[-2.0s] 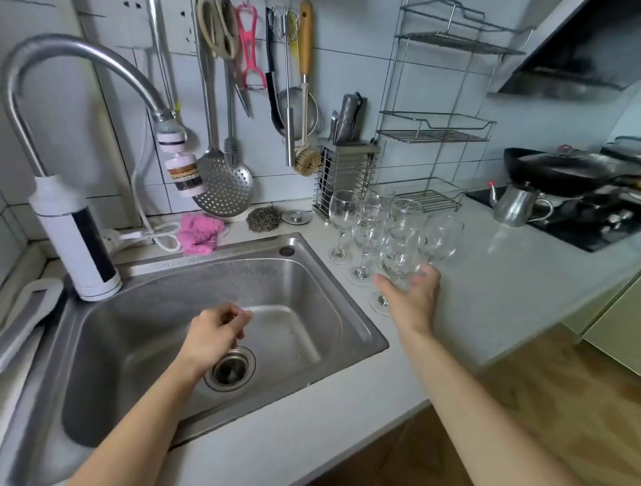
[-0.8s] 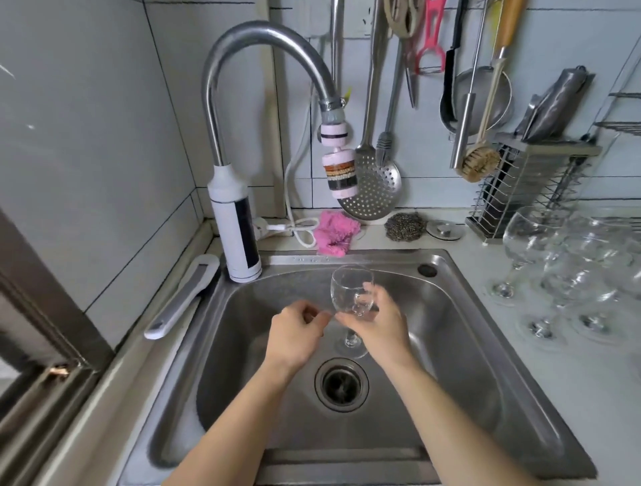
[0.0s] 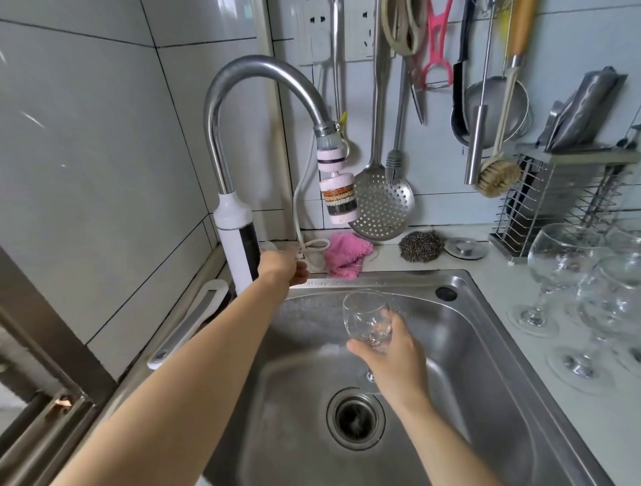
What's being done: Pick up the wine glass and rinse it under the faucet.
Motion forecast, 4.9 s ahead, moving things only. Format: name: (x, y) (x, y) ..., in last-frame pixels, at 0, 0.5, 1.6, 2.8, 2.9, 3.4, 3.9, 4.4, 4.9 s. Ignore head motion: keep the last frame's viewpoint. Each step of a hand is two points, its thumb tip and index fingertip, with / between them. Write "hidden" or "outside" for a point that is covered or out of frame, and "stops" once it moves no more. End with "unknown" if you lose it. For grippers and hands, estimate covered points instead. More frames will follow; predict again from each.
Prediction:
clear wine glass: (368, 327) (367, 326) (366, 327) (353, 305) (357, 309) stops
left hand: (290, 250)/(298, 263) (293, 260)/(299, 273) (291, 265)/(294, 275) (363, 324)/(359, 330) (364, 327)/(354, 331) (365, 333)/(370, 321) (367, 327)/(365, 321) (371, 333)/(363, 326) (364, 332)/(364, 322)
right hand: (346, 343)/(380, 310) (345, 344)/(379, 311) (345, 344)/(378, 309) (355, 335)/(366, 281) (350, 333)/(366, 301) (366, 325)/(370, 315) (372, 327)/(374, 318) (376, 333)/(378, 322) (375, 328)/(376, 320)

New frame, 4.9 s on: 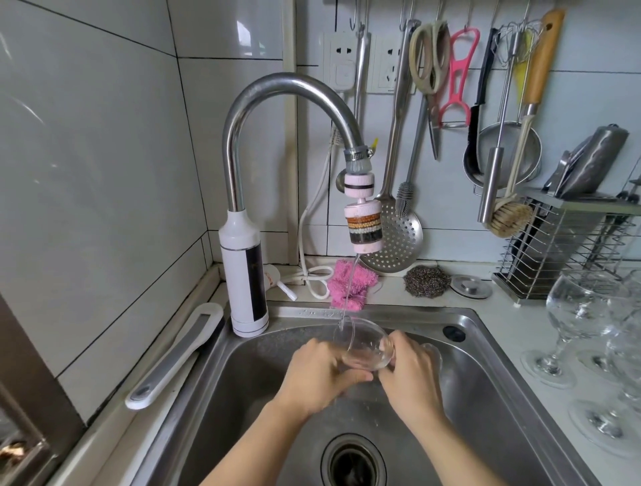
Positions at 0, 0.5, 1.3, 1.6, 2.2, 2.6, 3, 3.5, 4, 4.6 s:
left hand: (374, 372)/(374, 362) (365, 363)/(363, 360) (374, 384)/(377, 372) (365, 367)/(353, 358) (372, 377)/(377, 370) (366, 381)/(375, 371) (358, 373)/(363, 358) (370, 380)/(378, 361) (373, 378)/(376, 373) (368, 367)/(343, 359)
right hand: (383, 368)/(385, 359) (370, 365)/(383, 353) (373, 365)/(383, 349) (372, 362)/(378, 356) (366, 362)/(380, 357) (370, 364)/(383, 353) (366, 364)/(379, 371) (382, 370)/(383, 367) (369, 363)/(378, 352) (368, 359)/(383, 365)

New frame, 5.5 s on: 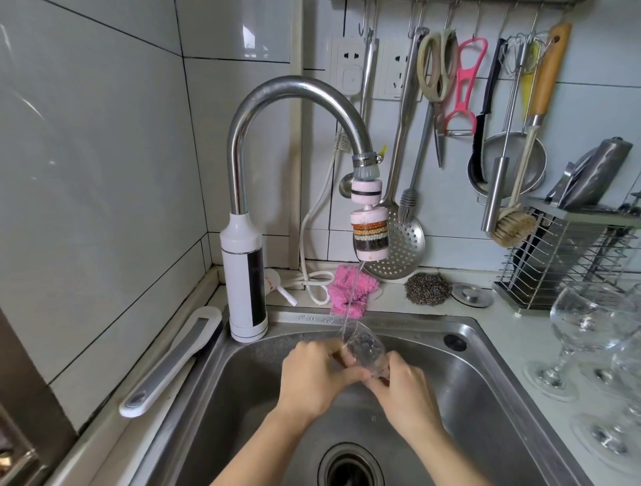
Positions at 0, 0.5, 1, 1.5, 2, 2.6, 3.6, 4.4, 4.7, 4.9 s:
clear wine glass: (367, 351) (364, 351) (362, 365) (360, 366) (358, 362) (364, 353) (362, 366) stops
left hand: (371, 372)/(351, 366) (371, 378)/(356, 365) (381, 392)/(387, 377) (372, 374)/(381, 372) (363, 364)/(366, 352) (335, 337)/(341, 360) (333, 356)/(345, 371) (342, 346)/(355, 351) (344, 356)/(355, 359) (339, 360)/(352, 364)
right hand: (361, 372)/(379, 370) (369, 370)/(376, 366) (377, 383)/(382, 377) (366, 380)/(377, 375) (357, 382)/(375, 370) (363, 375)/(381, 368) (361, 386)/(382, 374) (358, 394)/(372, 366) (353, 396)/(368, 353) (359, 397)/(367, 363)

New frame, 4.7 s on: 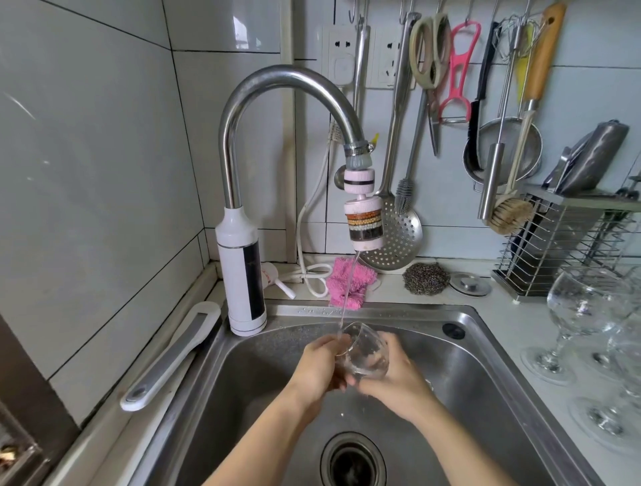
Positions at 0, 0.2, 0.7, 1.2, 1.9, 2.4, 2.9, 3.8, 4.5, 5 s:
left hand: (343, 347)/(354, 349) (338, 351)/(352, 355) (343, 343)/(354, 350) (341, 345)/(359, 351) (338, 351)/(358, 356) (343, 348)/(361, 356) (342, 347)/(356, 353) (339, 353)/(352, 347) (345, 346)/(352, 344) (373, 350)/(345, 331)
right hand: (353, 386)/(367, 343) (358, 387)/(366, 353) (361, 382)/(367, 346) (355, 385)/(368, 342) (357, 379)/(365, 338) (351, 385)/(371, 354) (357, 381)/(365, 342) (342, 387)/(370, 346) (343, 387)/(363, 340) (346, 403)/(345, 375)

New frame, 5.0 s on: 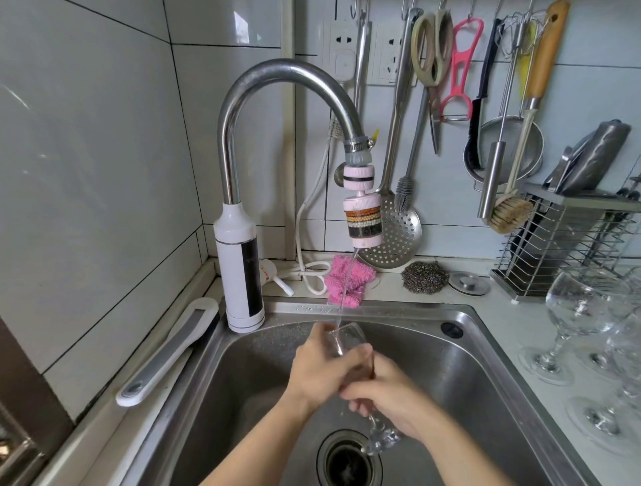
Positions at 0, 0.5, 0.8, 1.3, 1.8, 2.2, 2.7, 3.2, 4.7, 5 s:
clear wine glass: (353, 359) (323, 344) (341, 337) (343, 335) (345, 324) (341, 325) (345, 323) (341, 323) (335, 333) (345, 328)
left hand: (370, 348)/(343, 329) (333, 311)/(315, 328) (352, 309)/(325, 319) (350, 299)/(324, 300) (378, 317)/(333, 289) (370, 311)/(331, 293) (378, 318)/(331, 280) (365, 306)/(328, 290) (327, 293)/(327, 302) (352, 296)/(337, 288)
right hand: (343, 401)/(342, 373) (339, 396)/(344, 398) (360, 382)/(359, 392) (338, 411)/(350, 392) (336, 404)/(346, 390) (339, 402)/(344, 385) (342, 394)/(345, 383) (345, 399)/(339, 387) (347, 397)/(335, 385) (355, 380)/(345, 378)

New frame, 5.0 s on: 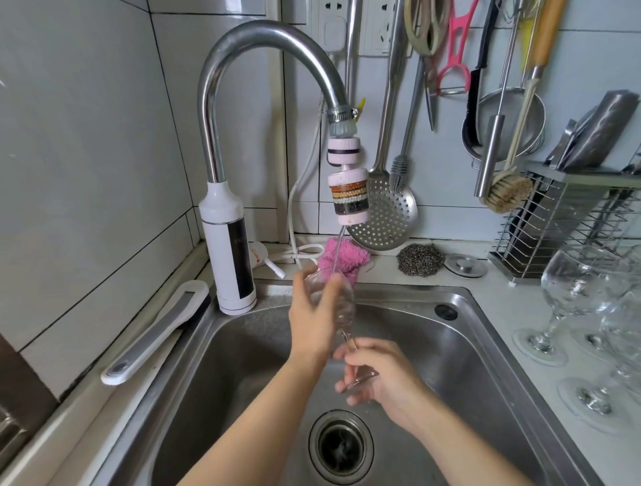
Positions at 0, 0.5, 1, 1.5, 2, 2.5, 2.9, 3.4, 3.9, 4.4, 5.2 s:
clear wine glass: (335, 309) (331, 309) (336, 307) (337, 305) (336, 307) (337, 304) (336, 310) (338, 304) (335, 316) (361, 337) (359, 311)
left hand: (341, 276)/(327, 269) (333, 277)/(321, 266) (320, 273)/(329, 275) (355, 285)/(329, 269) (355, 289)/(329, 269) (365, 292)/(330, 266) (348, 283)/(332, 270) (359, 296)/(328, 265) (305, 274)/(349, 297) (368, 301)/(359, 317) (346, 289)/(345, 293)
right hand: (343, 361)/(333, 358) (335, 367)/(329, 363) (343, 368)/(341, 363) (338, 361)/(338, 357) (339, 375)/(332, 366) (339, 356)/(331, 357) (335, 368)/(324, 364) (336, 359)/(329, 360) (344, 367)/(338, 368) (383, 305)/(368, 321) (376, 317)/(364, 317)

